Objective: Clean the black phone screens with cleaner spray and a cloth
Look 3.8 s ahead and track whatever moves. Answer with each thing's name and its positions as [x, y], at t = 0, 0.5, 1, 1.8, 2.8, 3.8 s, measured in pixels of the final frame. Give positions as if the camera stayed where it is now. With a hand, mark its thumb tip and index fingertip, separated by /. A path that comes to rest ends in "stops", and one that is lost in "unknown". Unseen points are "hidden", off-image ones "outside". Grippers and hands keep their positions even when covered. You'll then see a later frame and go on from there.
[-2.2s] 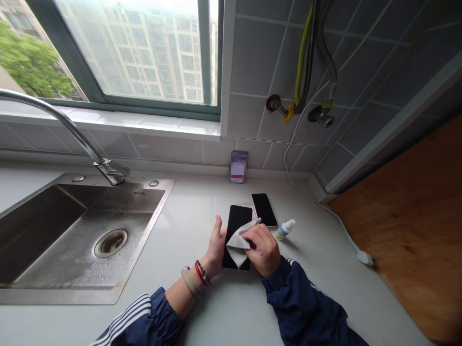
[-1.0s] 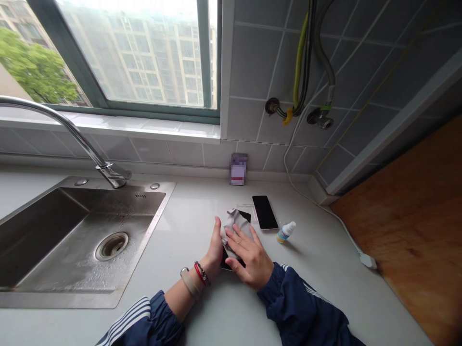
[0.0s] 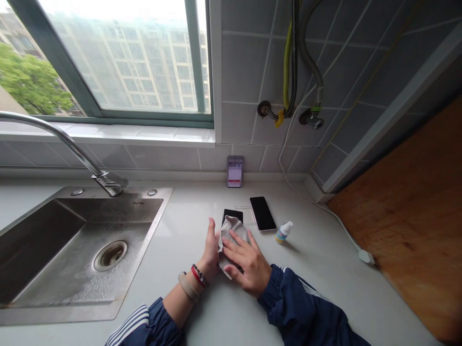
light grey cleaning cloth: [232, 242] [240, 231] [241, 231] [235, 231] [237, 226] [231, 234]
left hand: [215, 218]/[236, 224] [223, 220]/[243, 222] [226, 222]/[241, 222] [221, 221]/[240, 222] [225, 221]/[238, 218] [217, 218]/[235, 221]
right hand: [224, 268]/[219, 248] [232, 249]/[235, 223] [235, 245]/[240, 218] [225, 265]/[226, 231] [229, 239]/[234, 213] [226, 257]/[219, 239]

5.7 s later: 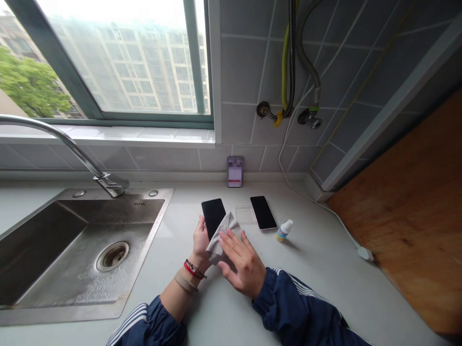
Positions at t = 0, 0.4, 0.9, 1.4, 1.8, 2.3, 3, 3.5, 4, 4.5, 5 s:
black phone with square corners: [217, 226] [220, 228] [226, 231] [232, 235] [218, 226] [220, 231] [230, 240] [230, 249] [230, 243] [229, 238] [230, 250]
light grey cleaning cloth: [226, 237] [222, 244] [233, 233] [234, 230] [220, 247] [227, 243] [225, 252] [238, 231] [226, 245] [220, 251] [238, 231]
left hand: [205, 214]/[224, 210] [205, 214]/[233, 216] [218, 219]/[235, 219] [222, 220]/[235, 220] [207, 213]/[230, 214] [214, 215]/[233, 216] [217, 215]/[242, 226] [220, 216]/[246, 233] [218, 216]/[241, 228] [217, 214]/[239, 227] [223, 217]/[244, 233]
right hand: [223, 264]/[217, 241] [214, 276]/[212, 246] [226, 253]/[226, 228] [222, 265]/[229, 226] [215, 282]/[210, 255] [232, 263]/[224, 248] [229, 280]/[220, 251] [238, 240]/[235, 220] [228, 258]/[221, 238] [218, 282]/[212, 253] [236, 242]/[233, 222]

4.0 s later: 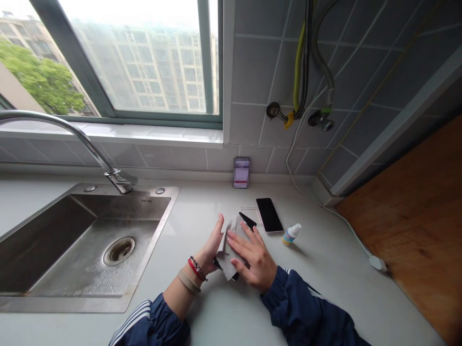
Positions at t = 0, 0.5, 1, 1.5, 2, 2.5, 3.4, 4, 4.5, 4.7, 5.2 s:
black phone with square corners: [236, 244] [236, 240] [236, 252] [232, 237] [224, 231] [233, 237] [224, 230] [239, 250] [221, 226] [222, 225] [228, 229]
light grey cleaning cloth: [232, 246] [226, 252] [245, 232] [235, 243] [231, 242] [241, 234] [232, 246] [241, 234] [238, 249] [252, 269] [247, 280]
left hand: [225, 216]/[247, 230] [223, 215]/[245, 229] [230, 218]/[250, 235] [223, 214]/[244, 226] [217, 212]/[237, 216] [226, 215]/[245, 222] [214, 211]/[237, 213] [229, 220]/[247, 222] [204, 210]/[230, 212] [206, 209]/[229, 211] [211, 211]/[236, 215]
right hand: [234, 259]/[227, 239] [224, 284]/[218, 254] [242, 244]/[240, 223] [236, 257]/[229, 239] [233, 265]/[226, 246] [246, 241]/[239, 227] [238, 261]/[230, 251] [239, 252]/[236, 227] [246, 253]/[241, 256] [252, 240]/[250, 254] [239, 245]/[240, 257]

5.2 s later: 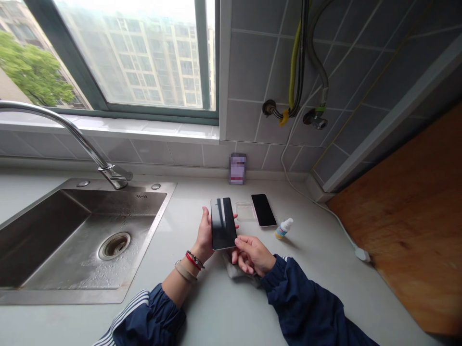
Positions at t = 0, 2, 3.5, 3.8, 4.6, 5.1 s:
black phone with square corners: [223, 223] [245, 211] stops
black phone with rounded corners: [263, 210] [263, 210] [223, 219] [221, 219] [214, 216] [222, 220]
small cleaner spray bottle: [284, 229] [284, 229] [284, 229] [284, 229] [279, 233] [250, 240]
left hand: [207, 206]/[231, 209] [226, 212]/[233, 216] [207, 209]/[227, 204] [206, 208]/[226, 203] [199, 203]/[221, 200] [207, 207]/[229, 204]
right hand: [233, 237]/[234, 250] [263, 227]/[263, 232] [235, 230]/[234, 240] [249, 235]/[249, 248] [276, 223]/[272, 231] [247, 223]/[244, 246]

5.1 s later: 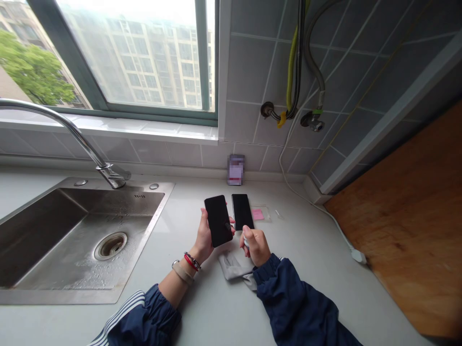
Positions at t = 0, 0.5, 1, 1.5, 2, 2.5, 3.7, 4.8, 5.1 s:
black phone with rounded corners: [219, 220] [220, 221] [223, 224] [219, 221] [219, 222] [222, 224] [225, 227] [230, 234] [222, 225]
light grey cleaning cloth: [236, 268] [236, 268] [236, 268] [236, 268] [236, 268] [231, 265] [224, 233] [236, 226] [222, 243]
small cleaner spray bottle: [247, 240] [249, 240] [248, 241] [272, 224] [276, 226] stops
left hand: [204, 207]/[227, 205] [205, 208]/[228, 205] [209, 210]/[232, 209] [208, 208]/[229, 206] [209, 209]/[228, 207] [214, 211]/[236, 219] [219, 216]/[234, 220] [219, 211]/[240, 217] [207, 207]/[234, 219]
right hand: [244, 223]/[241, 247] [247, 224]/[245, 247] [246, 225]/[244, 248] [268, 210]/[266, 225] [267, 220]/[279, 210] [233, 271]/[239, 270] [215, 270]/[216, 235] [221, 253]/[230, 220] [215, 265]/[214, 257]

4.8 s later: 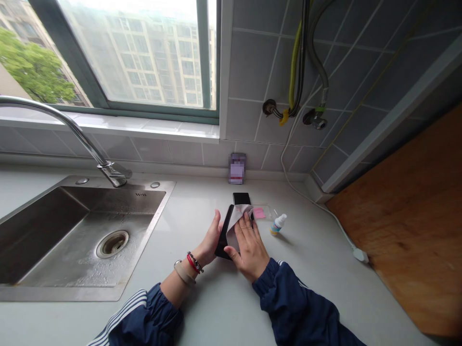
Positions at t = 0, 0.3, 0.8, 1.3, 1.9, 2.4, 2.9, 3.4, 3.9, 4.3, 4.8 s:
black phone with rounded corners: [231, 233] [223, 223] [232, 238] [227, 228] [231, 239] [226, 229] [224, 228] [224, 226] [226, 228] [228, 232] [226, 235]
light grey cleaning cloth: [238, 224] [224, 241] [237, 225] [222, 241] [235, 227] [232, 227] [227, 237] [223, 244] [220, 244] [225, 242] [231, 231]
left hand: [221, 210]/[242, 215] [208, 205]/[235, 217] [223, 211]/[244, 221] [209, 206]/[238, 217] [223, 211]/[244, 221] [218, 207]/[237, 217] [217, 206]/[237, 217] [215, 205]/[237, 216] [218, 207]/[238, 218] [217, 208]/[236, 224] [221, 210]/[241, 223]
right hand: [223, 251]/[232, 219] [217, 263]/[215, 255] [226, 248]/[228, 220] [211, 281]/[210, 241] [223, 254]/[228, 221] [226, 250]/[222, 230] [223, 259]/[218, 238] [219, 265]/[213, 245] [216, 268]/[213, 238] [212, 274]/[213, 237] [218, 262]/[221, 228]

